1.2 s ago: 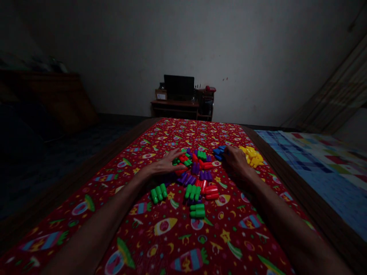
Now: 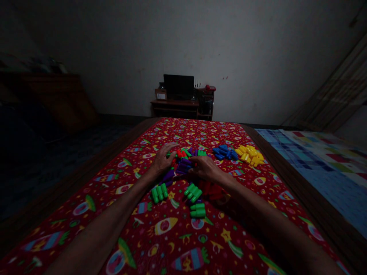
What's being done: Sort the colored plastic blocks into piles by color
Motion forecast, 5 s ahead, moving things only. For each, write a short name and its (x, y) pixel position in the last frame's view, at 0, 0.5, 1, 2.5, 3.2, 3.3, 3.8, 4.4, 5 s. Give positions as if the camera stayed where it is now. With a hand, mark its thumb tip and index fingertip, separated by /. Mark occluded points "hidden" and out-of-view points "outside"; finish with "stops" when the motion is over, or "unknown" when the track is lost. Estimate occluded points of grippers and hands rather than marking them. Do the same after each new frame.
blue plastic block: hidden hidden hidden (190, 157) (190, 157) (194, 158) (229, 150) hidden hidden
purple plastic block: hidden (183, 143) (184, 159) hidden hidden hidden hidden hidden hidden
green plastic block: hidden hidden hidden (174, 159) (161, 155) (161, 155) hidden hidden hidden
left hand: (176, 152)/(181, 147) (184, 147)/(183, 150) (190, 162)/(189, 163) (178, 158)/(178, 155) (188, 162)/(186, 157) (191, 162)/(187, 157) (168, 153)/(172, 150) (166, 154)/(171, 153) (167, 154)/(172, 154)
right hand: (190, 171)/(189, 165) (194, 165)/(198, 168) (195, 163)/(196, 166) (239, 130)/(235, 133) (197, 162)/(191, 154) (195, 164)/(188, 157) (227, 154)/(223, 152) (232, 139)/(228, 138) (220, 151)/(223, 145)

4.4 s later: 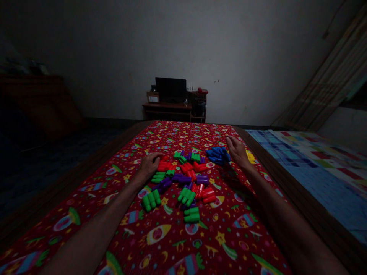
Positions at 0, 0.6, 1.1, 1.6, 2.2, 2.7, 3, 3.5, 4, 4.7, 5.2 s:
purple plastic block: hidden hidden hidden hidden hidden hidden (189, 174) (199, 156) (249, 171) (251, 178) (251, 178)
green plastic block: hidden hidden hidden hidden hidden hidden hidden (199, 168) (199, 168) (217, 165) (242, 170)
left hand: (159, 159)/(164, 158) (159, 159)/(165, 158) (159, 158)/(165, 159) (159, 159)/(164, 159) (159, 159)/(165, 159) (161, 156)/(165, 153) (170, 162)/(174, 164) stops
right hand: (224, 141)/(220, 140) (213, 153)/(216, 147) (205, 157)/(211, 147) (204, 154)/(210, 144) (208, 145)/(208, 140) (181, 176)/(174, 166) (191, 167)/(188, 169) (200, 161)/(195, 158) (249, 177)/(248, 170) (218, 169)/(213, 162) (242, 175)/(239, 166)

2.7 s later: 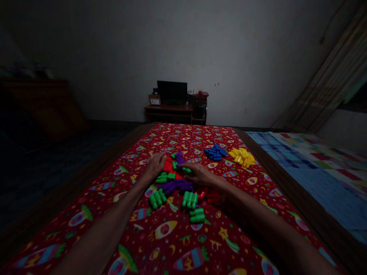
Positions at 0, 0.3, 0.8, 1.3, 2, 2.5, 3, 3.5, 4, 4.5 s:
purple plastic block: hidden (194, 173) (202, 156) (250, 171) (251, 177) stops
green plastic block: hidden hidden (202, 168) (202, 168) (219, 165) (242, 170) (222, 171) stops
green plastic block: hidden hidden (184, 169) (184, 169) (184, 169) (184, 169) (184, 169) (203, 168) (223, 167) (225, 169)
green plastic block: (190, 200) (190, 200) (190, 200) (190, 200) (190, 200) (190, 200) (190, 200) (190, 200) (190, 200) (199, 189)
left hand: (166, 157)/(169, 154) (174, 163)/(177, 165) stops
right hand: (185, 175)/(178, 167) (195, 167)/(191, 169) (203, 162)/(198, 158) (249, 176)/(249, 170) (220, 170)/(215, 162) (243, 175)/(240, 166) (220, 173)/(217, 167) (185, 172)/(179, 167) (223, 167)/(220, 166) (183, 216)/(176, 214)

